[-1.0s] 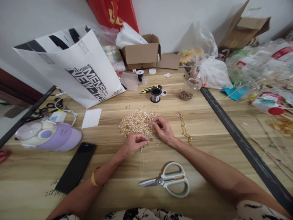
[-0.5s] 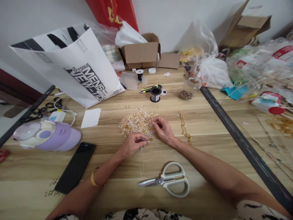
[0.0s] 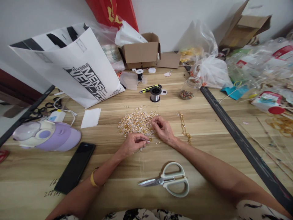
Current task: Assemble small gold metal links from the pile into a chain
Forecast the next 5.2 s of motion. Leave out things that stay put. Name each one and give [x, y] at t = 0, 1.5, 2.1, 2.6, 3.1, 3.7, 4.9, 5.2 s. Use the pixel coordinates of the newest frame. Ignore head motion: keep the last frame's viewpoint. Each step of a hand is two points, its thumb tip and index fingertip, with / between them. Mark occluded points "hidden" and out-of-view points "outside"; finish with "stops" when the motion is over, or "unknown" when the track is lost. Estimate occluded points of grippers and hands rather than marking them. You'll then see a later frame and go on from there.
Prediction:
left hand: [148, 144]/[149, 141] [149, 145]/[150, 141] [151, 152]/[155, 152] [151, 160]/[152, 161] [144, 138]/[142, 141] [142, 134]/[145, 131] [139, 135]/[141, 138] [140, 135]/[141, 138]
right hand: [152, 123]/[152, 124] [152, 123]/[152, 124] [152, 123]/[152, 124] [152, 123]/[152, 125] [151, 125]/[151, 126] [147, 133]/[146, 134] [146, 136]/[144, 136] [146, 136]/[143, 136]

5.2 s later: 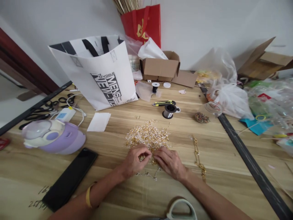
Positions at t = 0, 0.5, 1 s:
left hand: [150, 155]/[151, 159] [148, 148]/[149, 151] [150, 149]/[151, 151]
right hand: [156, 157]/[153, 156] [161, 152]/[158, 153] [166, 143]/[166, 144]

